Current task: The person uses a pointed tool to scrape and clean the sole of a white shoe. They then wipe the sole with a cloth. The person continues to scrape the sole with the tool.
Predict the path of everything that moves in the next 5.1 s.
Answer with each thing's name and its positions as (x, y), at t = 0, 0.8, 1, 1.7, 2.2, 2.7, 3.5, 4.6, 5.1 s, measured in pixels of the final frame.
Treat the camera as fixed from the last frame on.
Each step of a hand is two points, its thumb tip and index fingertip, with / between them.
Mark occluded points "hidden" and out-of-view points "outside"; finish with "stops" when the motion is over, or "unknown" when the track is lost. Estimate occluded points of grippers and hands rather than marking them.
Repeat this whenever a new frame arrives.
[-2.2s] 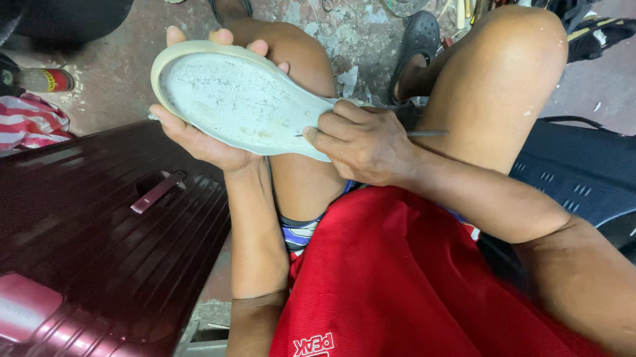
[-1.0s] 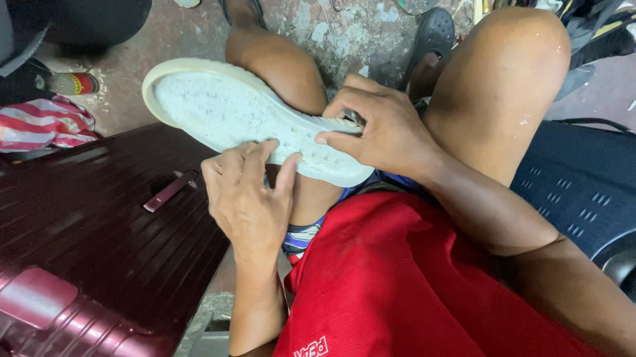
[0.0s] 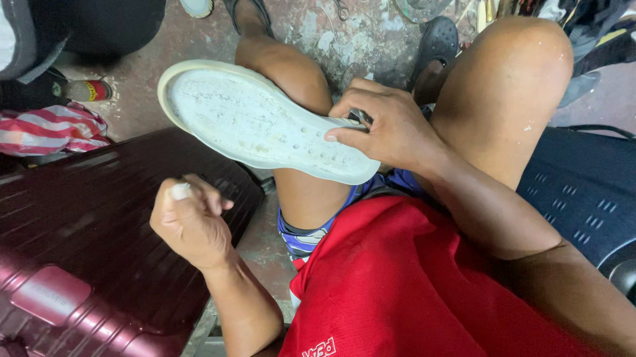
white shoe sole: (270, 123) (301, 116) (305, 118) (315, 121) (318, 123) (318, 119) stops
dark metal scissors: (360, 118) (379, 150) (329, 138) (303, 137) (308, 145) (309, 136) (307, 138) (307, 129) (314, 131)
left hand: (177, 180)/(199, 204) (162, 123)/(190, 68) (178, 133)/(200, 80) (188, 134)/(210, 82) (187, 133)/(210, 80) (188, 134)/(209, 82) (190, 137)/(209, 86) stops
right hand: (331, 137)/(337, 118) (321, 140)/(338, 135) (243, 139)/(250, 122) (242, 143)/(234, 127) (240, 132)/(232, 116) (240, 128)/(231, 114) (242, 135)/(232, 122) (242, 132)/(232, 120) (246, 129)/(242, 120)

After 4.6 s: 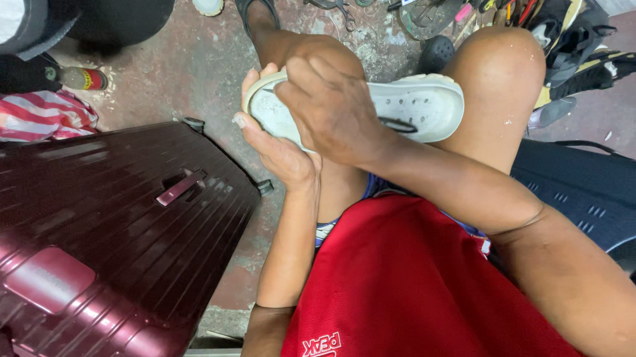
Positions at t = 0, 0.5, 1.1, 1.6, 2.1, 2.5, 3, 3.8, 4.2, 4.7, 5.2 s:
white shoe sole: (356, 107) (354, 109) (353, 110) (339, 128) (345, 147) (347, 147) (339, 153) (341, 157) (340, 154) (342, 147) (337, 154)
dark metal scissors: (353, 113) (357, 117) (355, 118) (365, 108) (374, 99) (378, 100) (368, 114) (365, 112) (365, 110) (367, 109) (363, 116)
left hand: (233, 120)/(254, 73) (233, 119)/(254, 73) (232, 123)/(251, 76) (230, 114)/(256, 70) (259, 84)/(268, 70) (301, 98)/(291, 93) (305, 84)/(295, 78) (298, 84)/(290, 88) (297, 87)/(290, 87) (303, 84)/(302, 83) (291, 102)/(284, 95)
right hand: (289, 113)/(283, 100) (291, 112)/(290, 102) (289, 120)/(279, 100) (370, 63)/(370, 64) (342, 114)/(344, 100) (344, 113)/(349, 103) (336, 124)/(348, 107) (337, 126)/(350, 102) (338, 125)/(350, 99) (339, 125)/(349, 102) (337, 130)/(347, 104)

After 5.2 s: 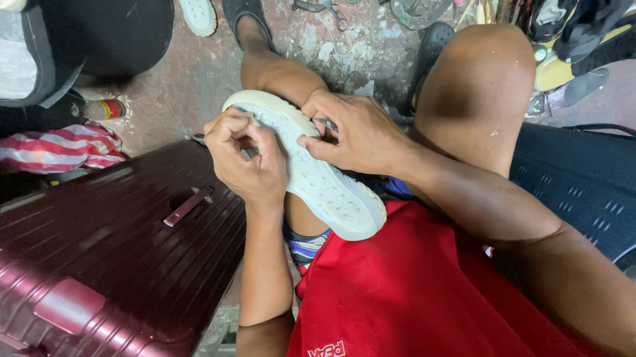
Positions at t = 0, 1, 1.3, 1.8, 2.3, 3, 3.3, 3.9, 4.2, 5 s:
white shoe sole: (306, 167) (301, 161) (303, 163) (307, 167) (312, 181) (311, 164) (315, 160) (316, 173) (321, 169) (302, 174)
dark metal scissors: (327, 125) (327, 121) (326, 122) (324, 133) (321, 133) (334, 115) (332, 113) (342, 111) (343, 104) (543, 106)
left hand: (253, 122)/(241, 120) (225, 149)/(231, 141) (255, 120)/(245, 114) (254, 109)/(248, 111) (261, 109)/(255, 113) (190, 159)/(203, 163) (262, 137)/(251, 134) (270, 89)/(263, 88) (259, 109)/(253, 112) (263, 162)/(251, 137)
right hand: (302, 143)/(308, 115) (305, 139)/(310, 113) (304, 139)/(309, 113) (306, 143)/(311, 116) (307, 146)/(315, 120) (314, 136)/(316, 113) (317, 131)/(324, 111) (313, 130)/(326, 110) (311, 127)/(323, 110) (352, 79)/(349, 73)

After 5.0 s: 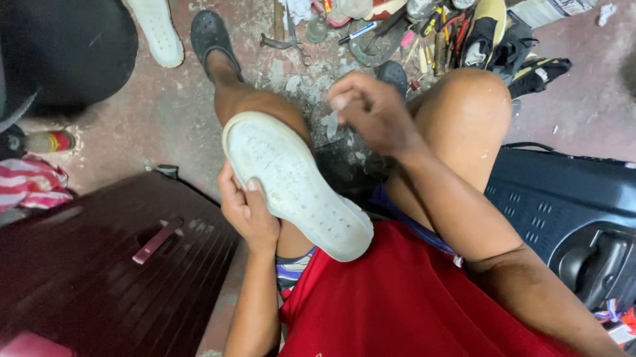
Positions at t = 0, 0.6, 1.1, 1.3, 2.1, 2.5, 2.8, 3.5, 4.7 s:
white shoe sole: (294, 186) (297, 144) (353, 90) (329, 118) (330, 105) stops
dark metal scissors: (484, 119) (573, 119) (512, 87) (477, 88) (462, 48) stops
small white cloth: (330, 124) (330, 124) (330, 124) (330, 124) (330, 124) (330, 124) (350, 130) (396, 105) (412, 101)
left hand: (251, 181)/(236, 157) (250, 154)/(235, 132) (321, 89)/(312, 70) (308, 111)/(301, 97) (384, 114)/(380, 111) (341, 110)/(341, 110) (350, 138)/(346, 129) (389, 110)/(388, 108) (419, 102)/(416, 98)
right hand: (333, 101)/(329, 97) outside/(617, 87) (503, 57)/(482, 68) (448, 71)/(437, 77) (406, 91)/(400, 84) (397, 97)/(396, 110) (399, 97)/(391, 102) (410, 102)/(403, 95) (416, 105)/(413, 107)

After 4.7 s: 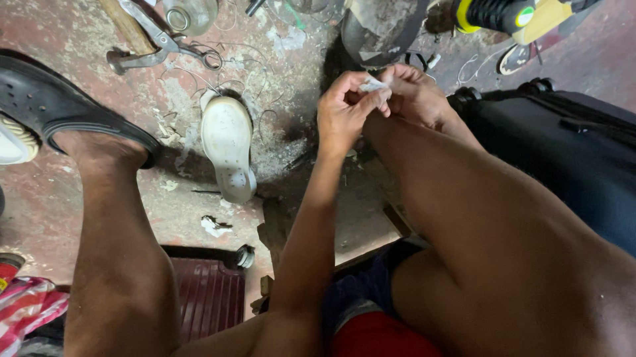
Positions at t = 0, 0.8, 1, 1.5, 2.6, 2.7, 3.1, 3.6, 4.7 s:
white shoe sole: (229, 149) (229, 149) (229, 149) (229, 149) (229, 149) (229, 149) (229, 149) (229, 149) (247, 129)
small white cloth: (374, 86) (371, 79) (372, 81) (367, 92) (363, 57) (366, 50) (365, 49) (361, 51) (388, 60)
clear glass bottle with green label: (189, 14) (189, 14) (189, 14) (189, 14) (339, 101) (342, 101) (343, 99) (231, 32) (199, 9)
left hand: (385, 88)/(379, 79) (377, 83)/(367, 78) (375, 95)/(361, 77) (227, 36)/(167, 21) (347, 125)/(334, 82) (349, 126)/(336, 87) (353, 123)/(338, 83) (252, 42)/outside (255, 119)/(217, 118)
right hand: (387, 76)/(383, 81) (389, 64)/(376, 72) (377, 71)/(372, 79) (372, 93)/(372, 93) (363, 64)/(374, 54) (369, 52)/(369, 48) (369, 48)/(370, 50) (365, 49)/(369, 48) (390, 49)/(387, 48)

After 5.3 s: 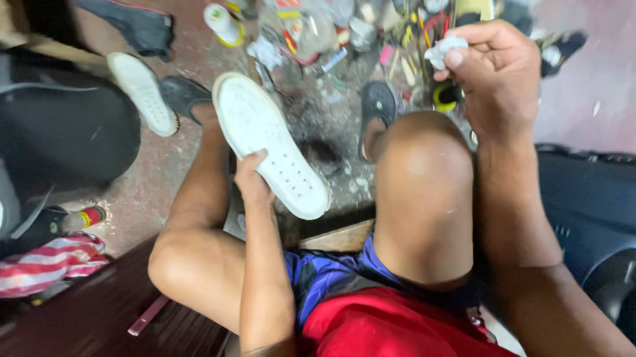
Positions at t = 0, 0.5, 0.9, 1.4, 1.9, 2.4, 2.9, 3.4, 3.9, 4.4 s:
white shoe sole: (268, 147) (223, 202) (233, 191) (253, 187) (248, 174) (238, 181) (263, 189) (238, 187) (210, 195) (267, 171)
small white cloth: (444, 53) (343, 118) (327, 105) (286, 125) (271, 133) (282, 166) (281, 96) (271, 176) (234, 214) hidden
left hand: (263, 154)/(260, 129) (196, 173)/(236, 121) (297, 165)/(236, 131) (221, 154)/(280, 125) (225, 163)/(264, 126) (211, 151)/(246, 117) (239, 157)/(296, 139) (211, 157)/(245, 121) (200, 166)/(235, 133) (227, 144)/(254, 116)
right hand: (453, 52)/(453, 38) (344, 125)/(343, 105) (333, 116)/(332, 104) (295, 134)/(290, 118) (267, 147)/(273, 143) (290, 170)/(288, 165) (283, 99)/(290, 98) (271, 178)/(267, 171) (239, 207)/(235, 206) (238, 173)/(230, 171)

